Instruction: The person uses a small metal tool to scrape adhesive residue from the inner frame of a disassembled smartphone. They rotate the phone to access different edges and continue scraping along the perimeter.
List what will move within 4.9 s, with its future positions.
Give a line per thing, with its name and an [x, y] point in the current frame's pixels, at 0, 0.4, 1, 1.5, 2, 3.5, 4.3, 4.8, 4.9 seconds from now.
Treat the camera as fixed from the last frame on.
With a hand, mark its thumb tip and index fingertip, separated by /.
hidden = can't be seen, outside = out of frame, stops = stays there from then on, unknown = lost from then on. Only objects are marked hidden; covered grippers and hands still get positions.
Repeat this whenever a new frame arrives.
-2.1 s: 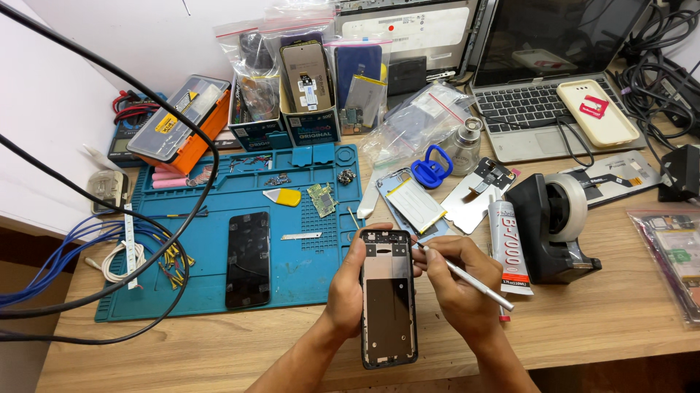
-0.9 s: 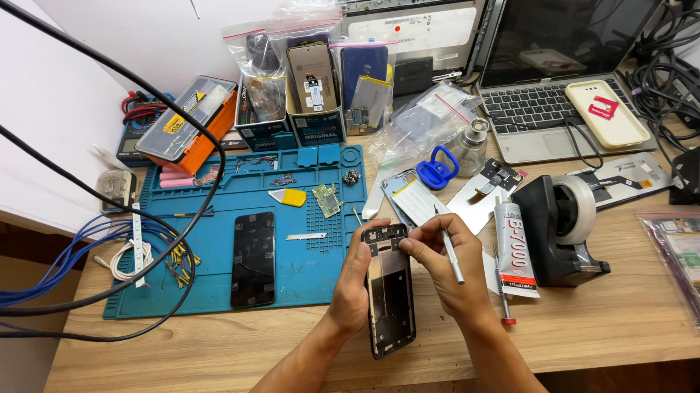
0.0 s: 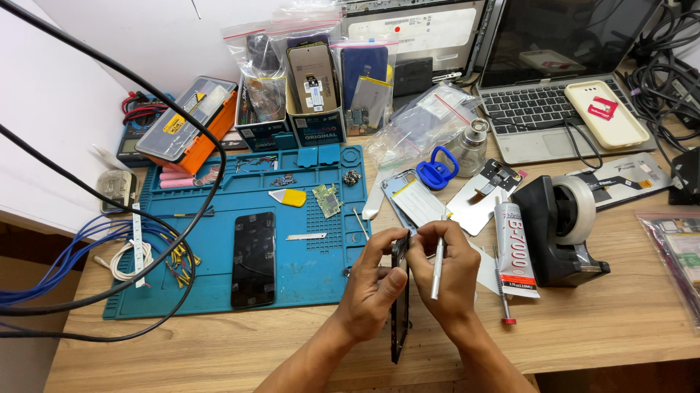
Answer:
black smartphone frame: [399, 297] [403, 301] [372, 284] [379, 288] [394, 298] [381, 291] [376, 288] [396, 299] [396, 301]
left hand: [403, 276]/[409, 241] [402, 272]/[406, 242] [339, 232]/[372, 221] [351, 241]/[377, 226] [397, 276]/[400, 240] [359, 244]/[385, 229] [354, 236]/[381, 226] [402, 275]/[405, 241] [402, 274]/[403, 241]

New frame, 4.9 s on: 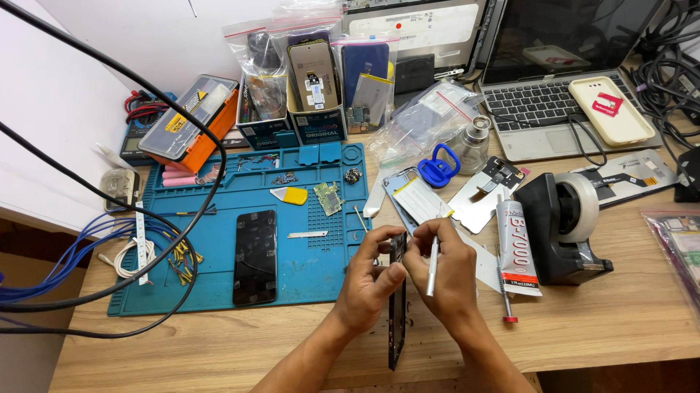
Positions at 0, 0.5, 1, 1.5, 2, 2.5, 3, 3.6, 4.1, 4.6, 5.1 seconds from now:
black smartphone frame: [396, 299] [382, 289] [400, 300] [365, 273] [363, 270] [360, 269] [365, 272] [374, 279] [378, 282] [382, 286] [369, 278]
silver metal scraping tool: [433, 261] [446, 256] [448, 275] [451, 295] [427, 295] [421, 297] [410, 298] [410, 284] [414, 280] [429, 277] [429, 308]
left hand: [402, 272]/[404, 239] [361, 241]/[388, 229] [402, 272]/[405, 240] [326, 227]/[351, 216] [320, 229]/[345, 216] [318, 228]/[342, 214] [325, 233]/[349, 217] [337, 241]/[359, 225] [343, 246]/[365, 226] [347, 242]/[373, 227] [330, 239]/[356, 221]
right hand: [414, 256]/[420, 245] [412, 249]/[419, 245] [415, 254]/[423, 250] [429, 269]/[410, 252] [403, 288]/[406, 269] [400, 285]/[398, 272] [393, 284]/[389, 266] [394, 269]/[391, 253] [398, 263]/[396, 251] [409, 258]/[406, 249] [408, 286]/[407, 283]

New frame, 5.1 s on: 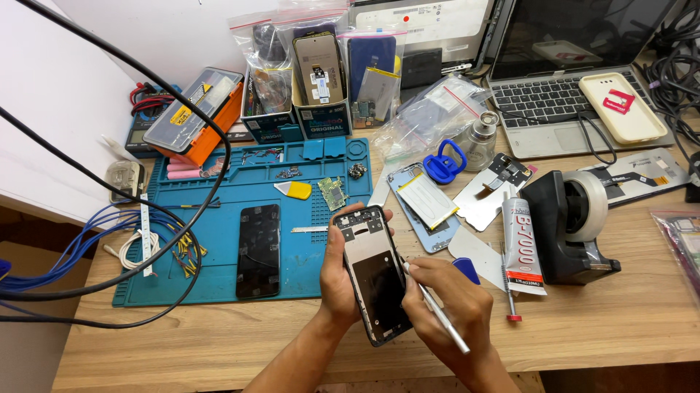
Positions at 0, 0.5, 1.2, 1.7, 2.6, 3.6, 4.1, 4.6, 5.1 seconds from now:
black smartphone frame: [373, 275] [367, 270] [378, 276] [388, 284] [374, 273] [363, 267] [357, 263] stops
silver metal scraping tool: [433, 306] [426, 312] [423, 293] [427, 281] [435, 302] [423, 304] [431, 330] [425, 318] [425, 324]
left hand: [334, 235]/[361, 217] [326, 228]/[352, 211] [339, 235]/[366, 220] [353, 242]/[378, 224] [337, 233]/[362, 214] [321, 226]/[349, 209] [313, 224]/[341, 207] stops
right hand: [413, 284]/[411, 281] [407, 292]/[405, 283] [405, 275]/[403, 261] [411, 263]/[407, 251] [413, 280]/[410, 277] [402, 281]/[399, 277] [409, 307]/[405, 301] [404, 297]/[402, 288] [403, 301]/[402, 291]

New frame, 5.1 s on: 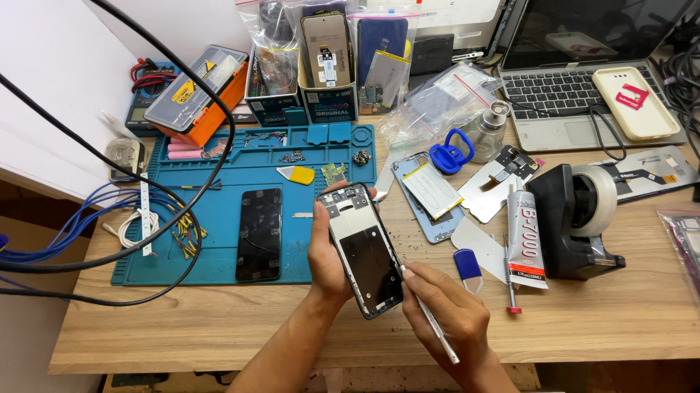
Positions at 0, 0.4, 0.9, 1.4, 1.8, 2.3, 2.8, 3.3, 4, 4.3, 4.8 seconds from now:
black smartphone frame: [362, 251] [369, 257] [381, 266] [386, 272] [381, 270] [385, 271] [386, 274] [374, 261] [370, 256] [377, 263] [381, 268]
silver metal scraping tool: [428, 313] [423, 295] [423, 274] [426, 262] [438, 282] [430, 263] [440, 260] [435, 289] [437, 295] [429, 271] [430, 256]
left hand: [320, 209]/[347, 192] [332, 214]/[358, 199] [344, 224]/[370, 206] [352, 226]/[378, 208] [347, 226]/[373, 207] [349, 227]/[375, 208] [356, 227]/[384, 208] [338, 219]/[362, 200] [332, 213]/[356, 197] [340, 220]/[364, 201] [347, 221]/[374, 206]
right hand: [406, 290]/[406, 280] [405, 274]/[404, 264] [405, 255]/[404, 243] [410, 243]/[407, 232] [418, 258]/[413, 254] [409, 243]/[410, 233] [414, 238]/[413, 230] [413, 265]/[409, 265] [413, 271]/[410, 273] [408, 250]/[404, 247] [407, 238]/[407, 229]

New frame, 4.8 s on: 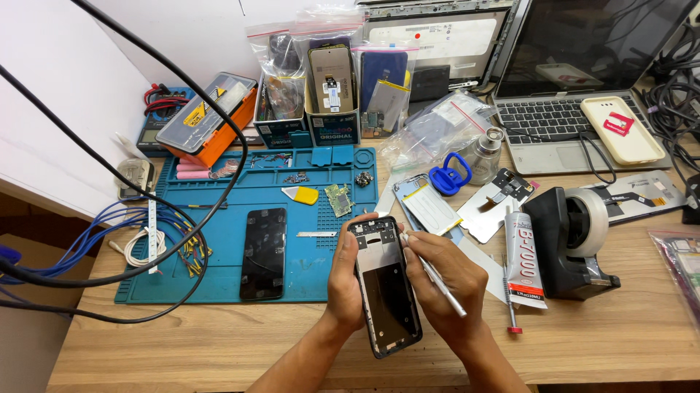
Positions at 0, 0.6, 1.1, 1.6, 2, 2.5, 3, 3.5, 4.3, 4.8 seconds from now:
black smartphone frame: [385, 286] [385, 288] [383, 286] [376, 279] [377, 279] [367, 269] stops
silver metal scraping tool: [432, 274] [453, 262] [452, 265] [450, 287] [453, 285] [458, 300] [455, 288] [446, 289] [448, 300] [441, 302]
left hand: [352, 240]/[378, 226] [362, 237]/[387, 225] [356, 235]/[384, 224] [347, 230]/[374, 220] [345, 225]/[377, 218] [328, 224]/[356, 211] [330, 224]/[360, 212] [337, 223]/[370, 215] [333, 225]/[362, 213] [331, 225]/[359, 214]
right hand: [410, 256]/[410, 248] [424, 249]/[418, 243] [422, 253]/[419, 253] [417, 275]/[415, 279] [416, 273]/[418, 277] [423, 284]/[423, 282] [425, 273]/[423, 264] [422, 274]/[419, 267] [421, 283]/[418, 277] [414, 285]/[414, 282]

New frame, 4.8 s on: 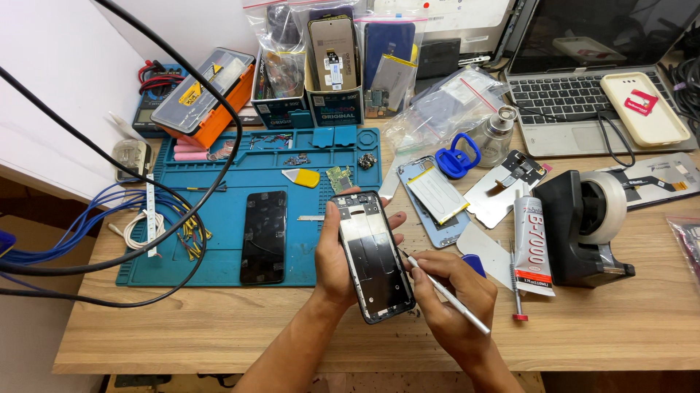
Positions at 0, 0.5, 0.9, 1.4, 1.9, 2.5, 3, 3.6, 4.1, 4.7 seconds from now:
black smartphone frame: [371, 257] [382, 264] [384, 266] [387, 272] [388, 276] [379, 265] [363, 251] [359, 228] [345, 221] [347, 223]
silver metal scraping tool: [445, 291] [432, 276] [432, 282] [430, 265] [448, 257] [441, 282] [435, 300] [442, 287] [435, 295] [433, 294]
left hand: [331, 210]/[360, 199] [344, 216]/[371, 205] [349, 218]/[374, 206] [356, 224]/[381, 210] [361, 223]/[389, 213] [347, 217]/[372, 202] [323, 208]/[350, 193] [313, 209]/[368, 189] [304, 214]/[361, 193] [307, 215]/[371, 199]
right hand: [417, 273]/[417, 270] [411, 257]/[410, 247] [412, 259]/[412, 256] [411, 245]/[409, 243] [420, 241]/[423, 240] [417, 260]/[416, 261] [411, 276]/[408, 278] [416, 267]/[414, 264] [407, 272]/[408, 273] [406, 271]/[407, 271]

